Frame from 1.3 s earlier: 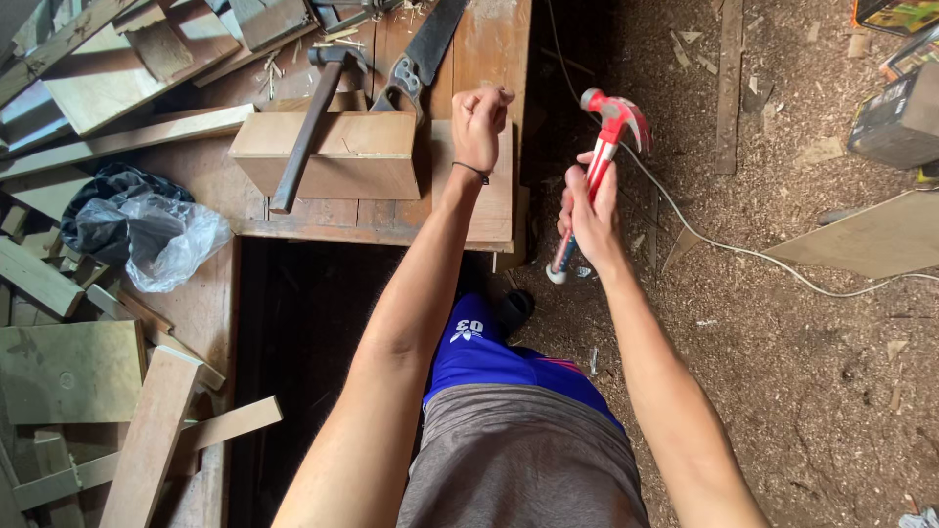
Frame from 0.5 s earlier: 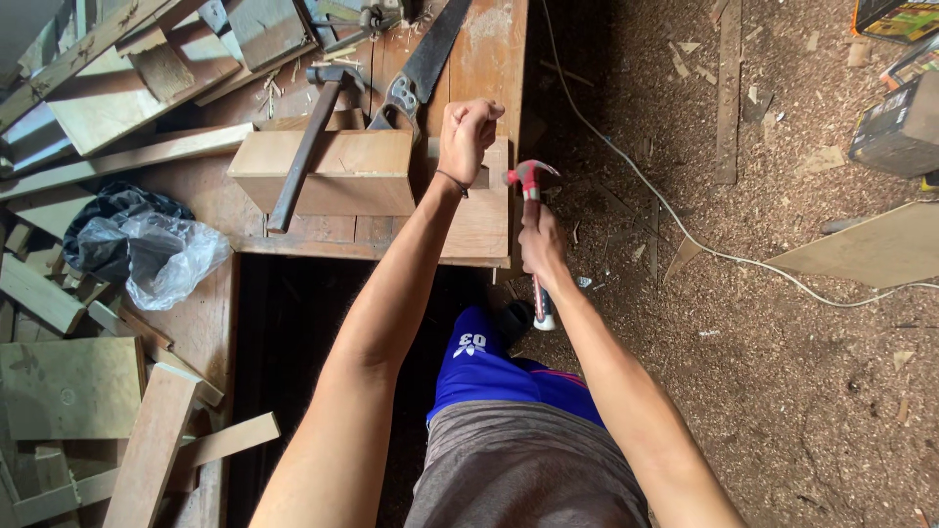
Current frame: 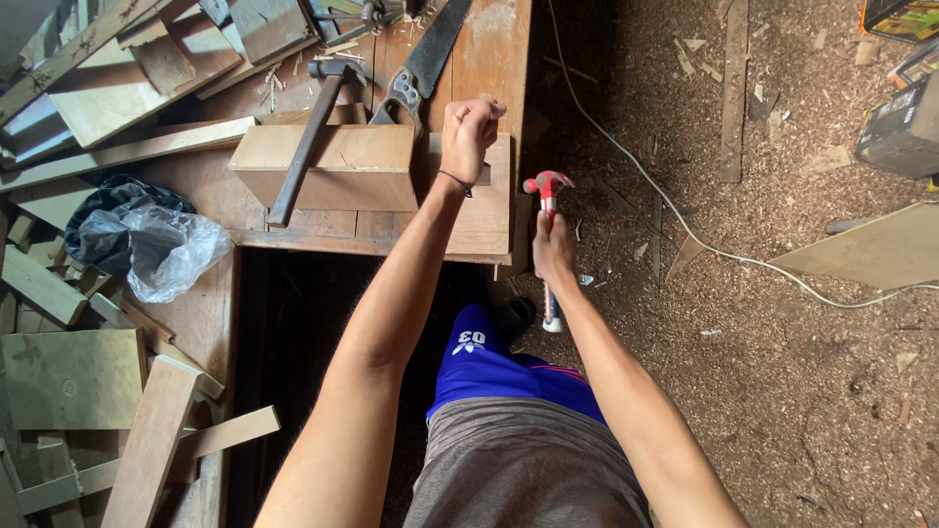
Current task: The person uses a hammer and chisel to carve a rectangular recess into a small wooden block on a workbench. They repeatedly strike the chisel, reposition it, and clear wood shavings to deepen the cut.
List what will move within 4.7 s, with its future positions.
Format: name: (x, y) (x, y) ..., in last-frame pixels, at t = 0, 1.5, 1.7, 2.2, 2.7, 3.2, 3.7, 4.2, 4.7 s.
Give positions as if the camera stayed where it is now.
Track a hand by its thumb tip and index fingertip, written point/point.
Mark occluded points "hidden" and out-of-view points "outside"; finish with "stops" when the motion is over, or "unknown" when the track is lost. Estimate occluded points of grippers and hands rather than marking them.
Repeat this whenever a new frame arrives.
red claw hammer: (549, 235) (532, 229) (533, 224) (533, 225) (532, 224) (545, 231) (622, 176) (601, 187) (593, 185)
wooden-handled chisel: (464, 119) (460, 129) (466, 130) (489, 131) (489, 134) (491, 132) (488, 138) (484, 134) (500, 140)
left hand: (493, 106)/(498, 120) (488, 93)/(480, 130) (496, 99)/(485, 136) (523, 105)/(499, 140) (526, 109)/(499, 144) (528, 113)/(499, 143) (520, 120)/(494, 148) (518, 119)/(500, 145) (528, 124)/(521, 151)
right hand: (544, 210)/(539, 223) (527, 224)/(536, 232) (529, 221)/(537, 229) (527, 222)/(535, 227) (527, 223)/(535, 226) (531, 221)/(533, 230) (605, 174)/(591, 175) (589, 200)/(586, 204) (582, 202)/(582, 198)

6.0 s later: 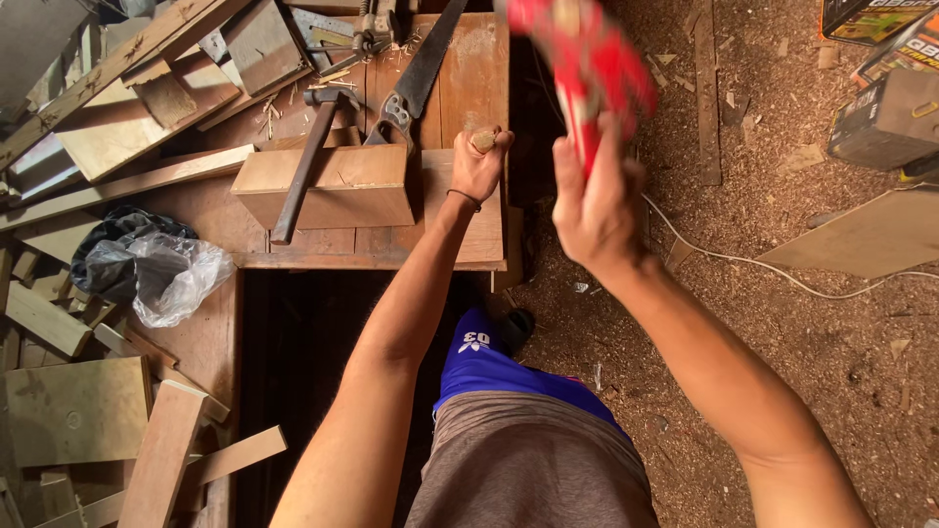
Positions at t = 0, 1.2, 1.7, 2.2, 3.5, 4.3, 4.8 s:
red claw hammer: (584, 117) (566, 119) (609, 119) (569, 111) (559, 115) (669, 113) (555, 137)
right hand: (557, 149)/(560, 135) (562, 144)/(571, 148) (570, 144)/(579, 131) (564, 140)/(571, 141) (559, 149)/(566, 152) (601, 138)/(606, 121) (556, 164)/(563, 165)

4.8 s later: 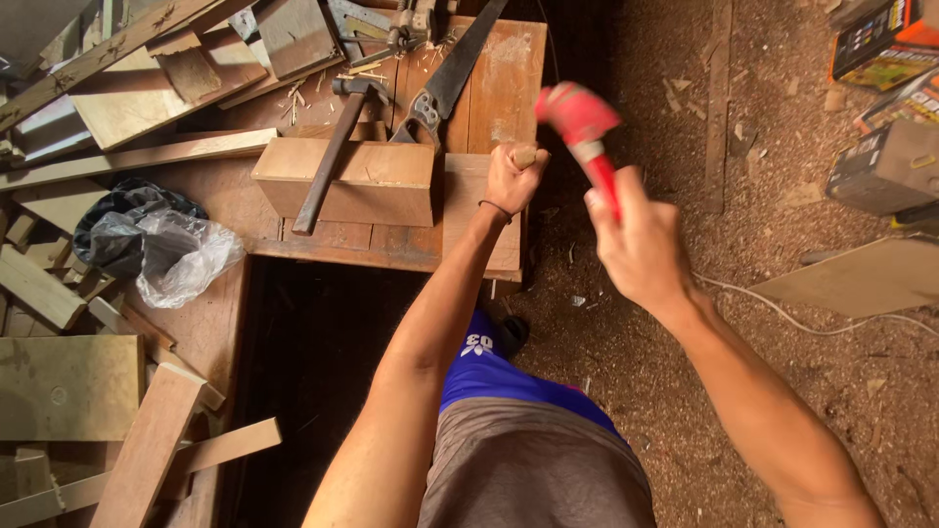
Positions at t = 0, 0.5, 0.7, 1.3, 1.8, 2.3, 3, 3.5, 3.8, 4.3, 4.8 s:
red claw hammer: (599, 169) (693, 176) (652, 141) (581, 207) (708, 143) (577, 206) (547, 267) (540, 260) stops
wooden-handled chisel: (521, 160) (516, 164) (517, 166) (515, 165) (511, 169) (515, 170) (514, 170) (493, 158) (456, 154) (474, 169) (490, 175)
left hand: (545, 156)/(529, 169) (546, 153)/(516, 175) (545, 152)/(516, 175) (539, 156)/(518, 175) (536, 160)/(515, 179) (542, 162)/(524, 180) (546, 173)/(518, 183) (526, 159)/(514, 179) (495, 151)/(472, 174) (509, 162)/(482, 185) (519, 170)/(496, 185)
right hand: (597, 196)/(602, 196) (628, 186)/(648, 162) (621, 186)/(626, 192) (577, 228)/(585, 223) (653, 178)/(636, 193) (573, 217)/(583, 223) (544, 258)/(547, 283) (535, 260)/(542, 277) (540, 264)/(546, 282) (538, 262)/(542, 280) (533, 261)/(539, 281)

